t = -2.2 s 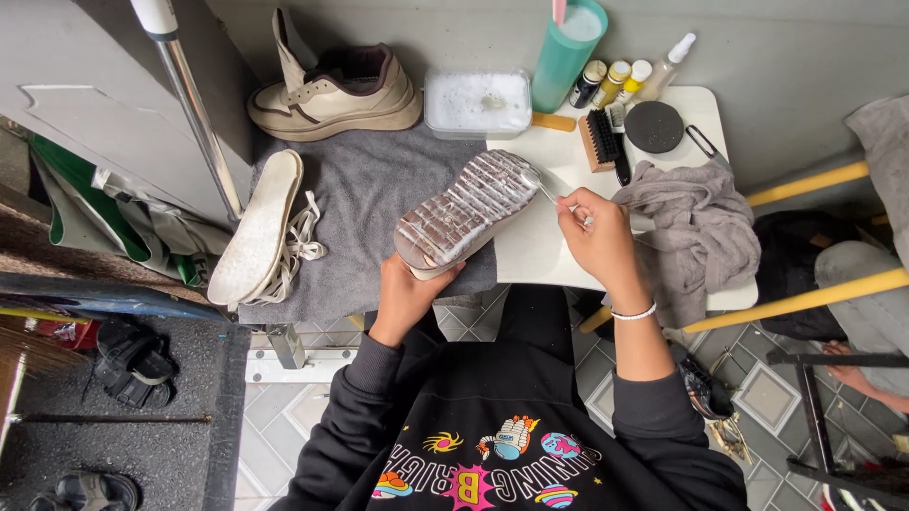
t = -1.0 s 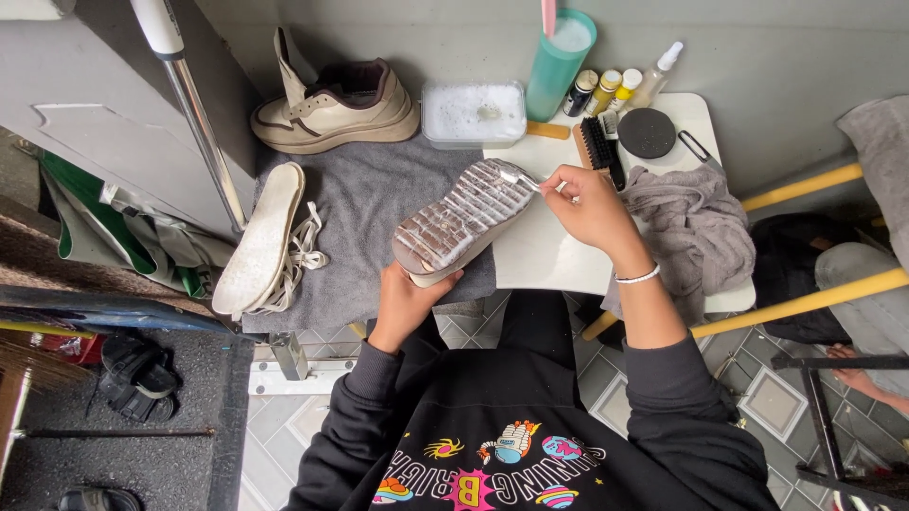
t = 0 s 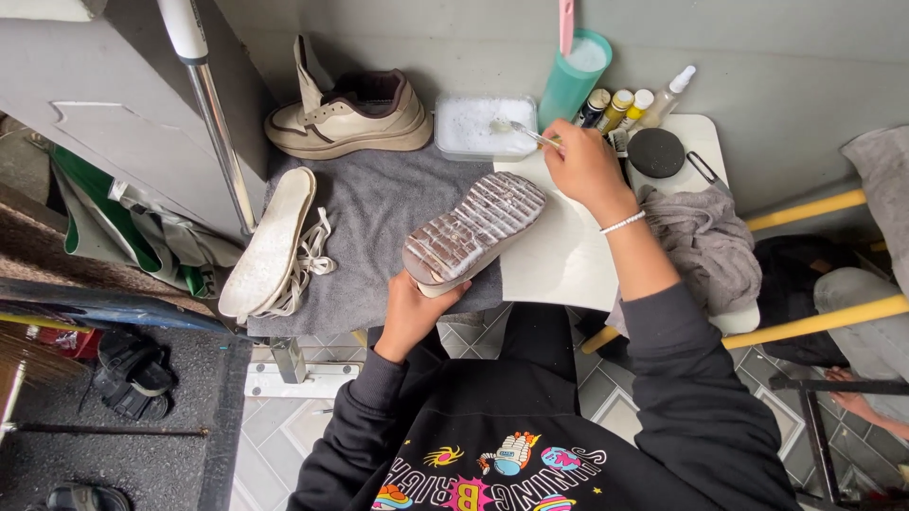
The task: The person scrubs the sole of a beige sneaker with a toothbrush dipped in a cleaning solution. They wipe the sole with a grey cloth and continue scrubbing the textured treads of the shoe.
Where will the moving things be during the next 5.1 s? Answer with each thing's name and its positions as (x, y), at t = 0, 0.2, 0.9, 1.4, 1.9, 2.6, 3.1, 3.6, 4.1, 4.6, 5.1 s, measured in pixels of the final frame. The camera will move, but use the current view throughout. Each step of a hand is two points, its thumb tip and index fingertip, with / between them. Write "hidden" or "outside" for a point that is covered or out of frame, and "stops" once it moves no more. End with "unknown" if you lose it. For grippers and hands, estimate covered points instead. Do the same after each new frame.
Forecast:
white toothbrush: (537, 136) (526, 134) (530, 158) (511, 251) (473, 292) (465, 298) (454, 273) (467, 252) (470, 241) (499, 278) (498, 261)
right hand: (549, 149)/(546, 143) (534, 138)/(530, 136) (547, 178)/(536, 168) (520, 259)/(505, 252) (483, 299)/(475, 298) (479, 309)/(472, 305) (468, 283)/(459, 283) (481, 260)/(473, 267) (484, 253)/(474, 261) (516, 280)/(504, 281) (523, 278)/(510, 276)

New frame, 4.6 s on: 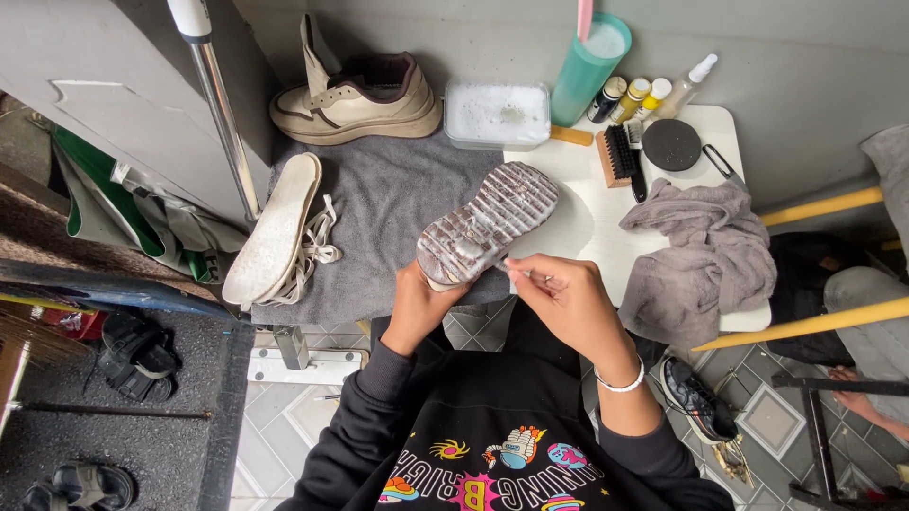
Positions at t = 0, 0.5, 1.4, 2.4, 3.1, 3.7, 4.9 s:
white toothbrush: (504, 267) (504, 250) (542, 179) (557, 185) (572, 212) (582, 199) (566, 209)
right hand: (522, 269)/(510, 270) (529, 267)/(516, 265) (543, 185)/(539, 184) (567, 186)/(561, 181) (583, 225)/(577, 220) (592, 210)/(585, 204) (574, 218)/(568, 219)

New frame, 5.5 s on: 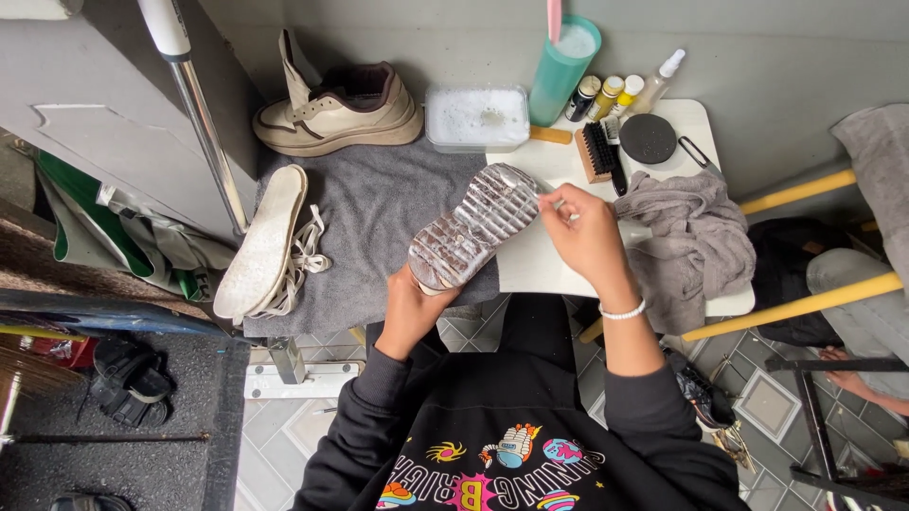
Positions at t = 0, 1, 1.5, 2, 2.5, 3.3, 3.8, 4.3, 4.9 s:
beige sneaker with brown sole: (476, 227) (475, 231) (477, 233) (474, 229) (475, 229) (473, 228) (448, 221) (447, 240) (479, 270)
white toothbrush: (541, 199) (537, 185) (540, 162) (539, 149) (550, 139) (557, 162) stops
crumpled grey cloth: (687, 244) (687, 244) (687, 244) (687, 244) (687, 244) (687, 244) (687, 244) (682, 249) (669, 231)
left hand: (461, 279)/(440, 263) (464, 280)/(443, 262) (464, 281)/(444, 263) (461, 278)/(441, 259) (462, 277)/(442, 258) (470, 279)/(448, 261) (458, 254)/(439, 239) (429, 277)/(417, 273) (456, 310)/(448, 300)
right hand: (546, 212)/(538, 209) (539, 196)/(531, 190) (554, 174)/(543, 164) (556, 152)/(547, 149) (563, 156)/(558, 145) (588, 223)/(585, 221) (661, 313)/(679, 298) (636, 322)/(648, 311) (594, 260)/(583, 275)

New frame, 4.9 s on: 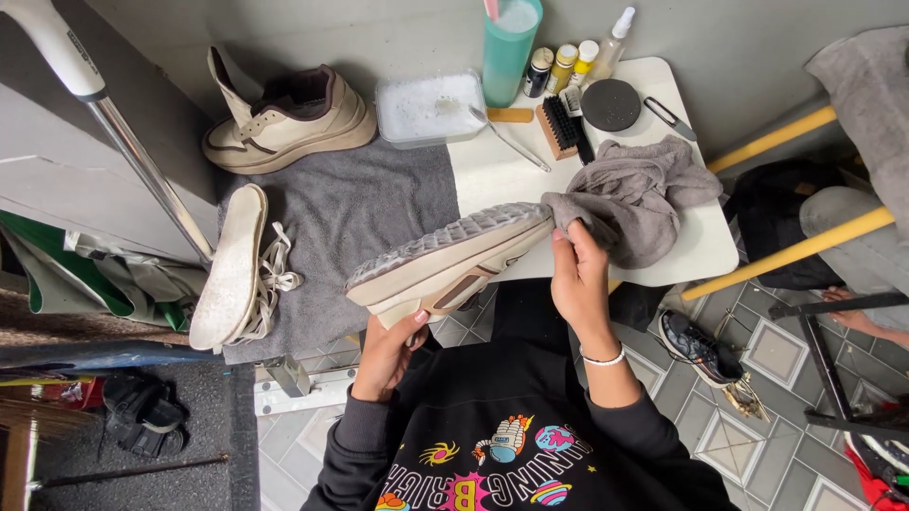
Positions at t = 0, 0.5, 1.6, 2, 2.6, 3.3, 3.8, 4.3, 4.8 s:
beige sneaker with brown sole: (446, 265) (467, 259) (481, 240) (484, 232) (484, 232) (472, 258) (445, 246) (350, 138) (284, 49)
crumpled grey cloth: (633, 199) (642, 199) (623, 194) (603, 201) (586, 209) (610, 188) (630, 197) stops
left hand: (427, 309)/(418, 300) (462, 301)/(450, 315) (491, 285)/(478, 282) (505, 280)/(490, 278) (486, 290)/(481, 283) (470, 300)/(461, 304) (420, 299)/(413, 291) (358, 233)/(339, 207) (331, 86)/(320, 101)
right hand: (563, 238)/(555, 255) (581, 236)/(571, 249) (579, 269)/(565, 284) (519, 269)/(501, 256) (500, 293)/(475, 294) (570, 253)/(556, 228) (645, 209)/(655, 207) (551, 254)/(556, 277) (414, 452)/(403, 452)

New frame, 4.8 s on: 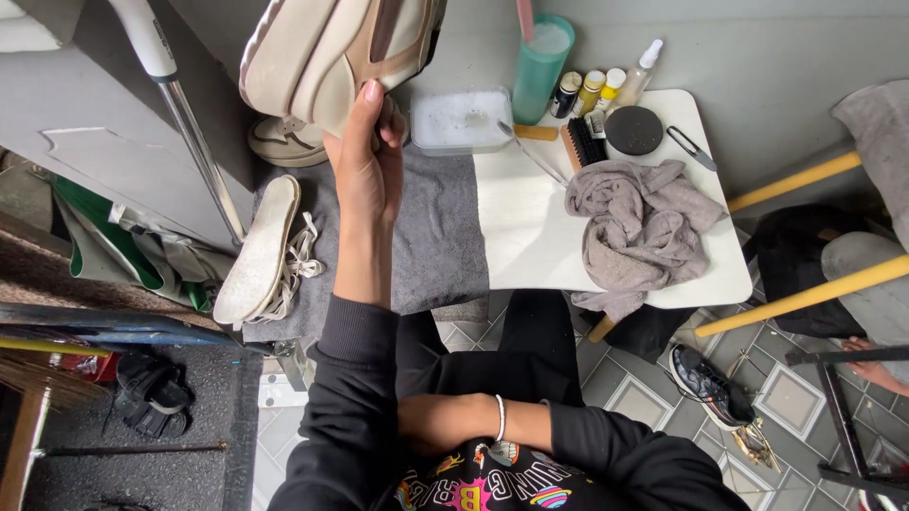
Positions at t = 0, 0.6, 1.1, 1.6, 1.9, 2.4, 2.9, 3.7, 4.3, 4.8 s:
beige sneaker with brown sole: (341, 50) (397, 162) (429, 231) (472, 218) (505, 218) (527, 227) (531, 225) (443, 238) (416, 258) (417, 259)
white toothbrush: (534, 155) (534, 155) (534, 155) (534, 155) (534, 155) (534, 155) (534, 155) (534, 155) (522, 153) (492, 119)
crumpled grey cloth: (642, 227) (642, 227) (642, 227) (631, 223) (641, 214) (657, 214) (662, 212) (636, 228) (530, 190) (530, 190)
left hand: (378, 86)/(366, 98) (403, 221)/(391, 211) (451, 273)/(436, 279) (495, 263)/(476, 264) (521, 260)/(497, 254) (543, 275)/(515, 245) (533, 279)/(511, 249) (449, 289)/(441, 291) (422, 305)/(406, 296) (418, 310)/(411, 292)
right hand: (411, 451)/(400, 449) (563, 231)/(556, 225) (602, 283)/(629, 251) (600, 305)/(607, 296) (600, 271)/(610, 268) (552, 265)/(553, 249) (545, 266)/(553, 264) (691, 219)/(711, 208) (537, 176)/(541, 159) (534, 129)/(522, 133)

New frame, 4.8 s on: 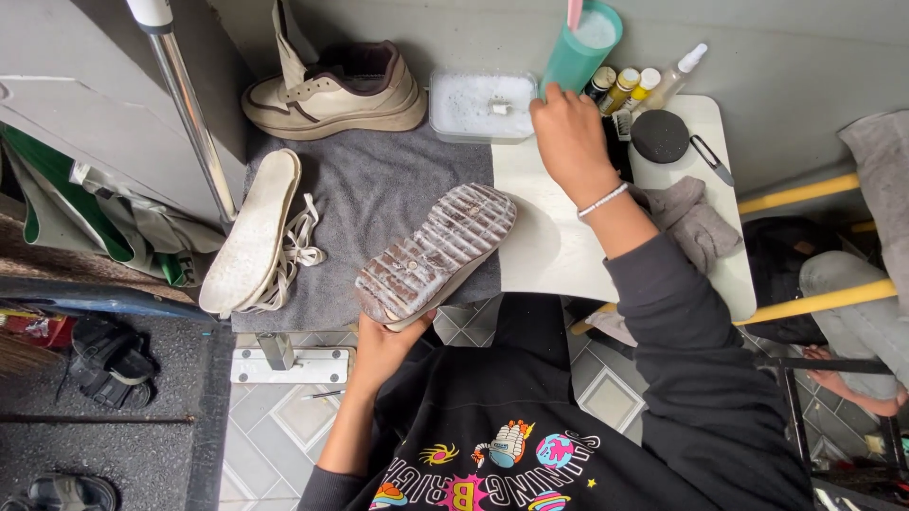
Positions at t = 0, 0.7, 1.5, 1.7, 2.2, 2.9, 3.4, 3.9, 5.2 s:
white toothbrush: (525, 109) (538, 89) (525, 144) (582, 69) (616, 28) (613, 29) (613, 29) (627, 16) (621, 36)
left hand: (431, 311)/(424, 290) (440, 308)/(416, 277) (448, 312)/(401, 267) (442, 309)/(413, 272) (438, 309)/(417, 278) stops
right hand: (564, 123)/(550, 126) (569, 115)/(559, 118) (534, 161)/(532, 157) (609, 100)/(597, 100) (665, 22)/(636, 39) (640, 22)/(633, 31) (641, 18)/(623, 29) (657, 7)/(647, 16) (651, 35)/(640, 47)

